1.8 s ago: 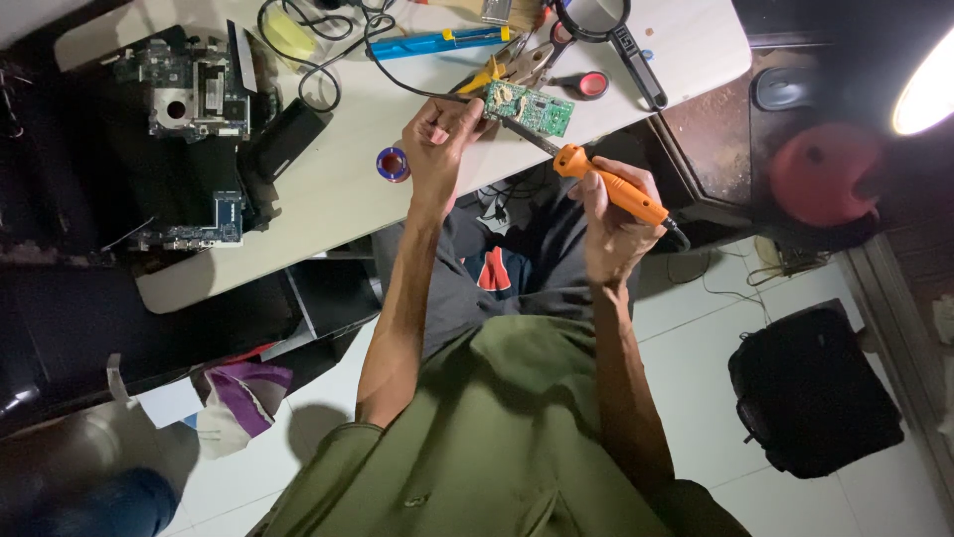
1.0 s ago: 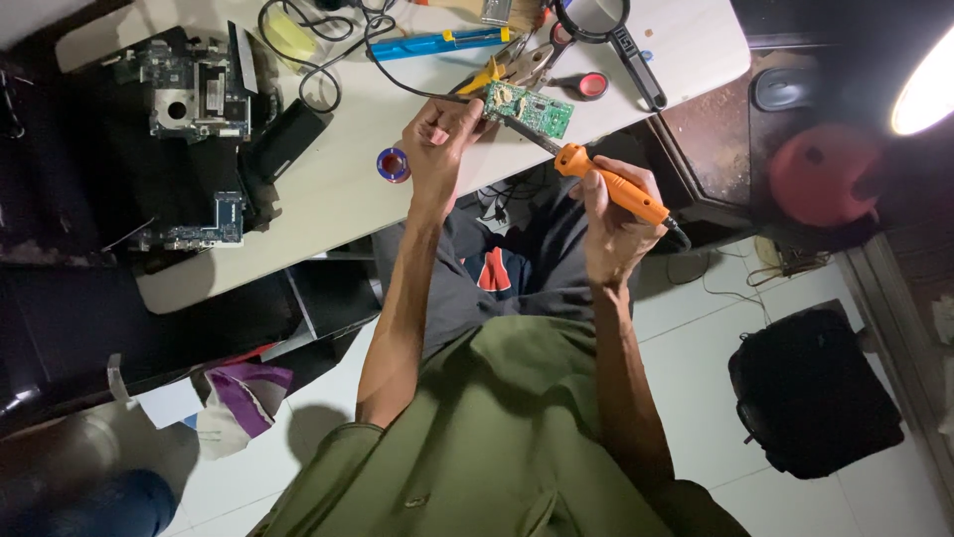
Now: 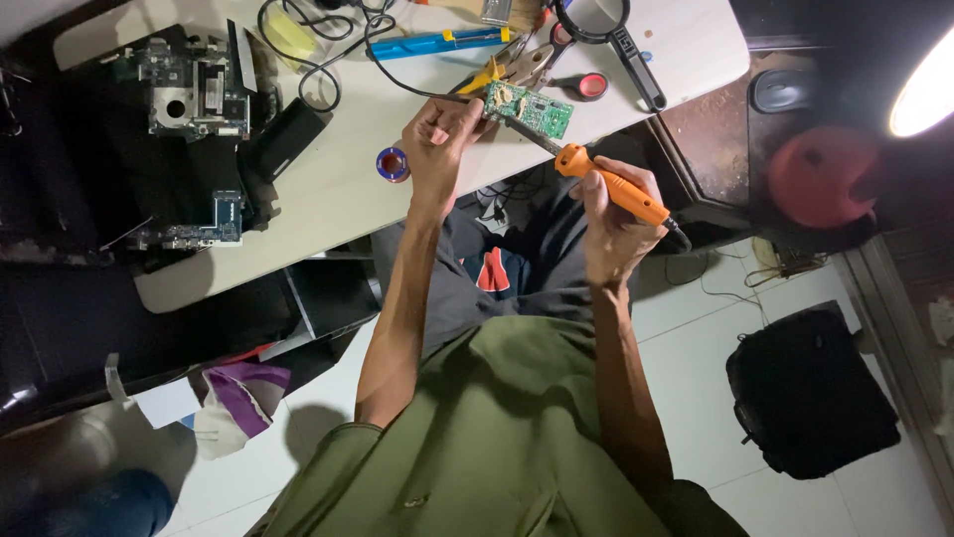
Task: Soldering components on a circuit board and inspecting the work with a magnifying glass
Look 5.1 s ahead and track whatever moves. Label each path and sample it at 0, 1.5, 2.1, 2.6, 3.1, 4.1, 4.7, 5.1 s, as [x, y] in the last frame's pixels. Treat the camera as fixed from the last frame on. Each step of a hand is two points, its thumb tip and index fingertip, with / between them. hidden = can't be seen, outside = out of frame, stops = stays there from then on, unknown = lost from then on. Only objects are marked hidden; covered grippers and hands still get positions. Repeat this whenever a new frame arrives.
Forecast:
left hand: [478, 107]/[472, 118] [478, 107]/[467, 126] [477, 107]/[473, 117] [478, 107]/[469, 123] [478, 107]/[456, 134] [477, 108]/[472, 119] stops

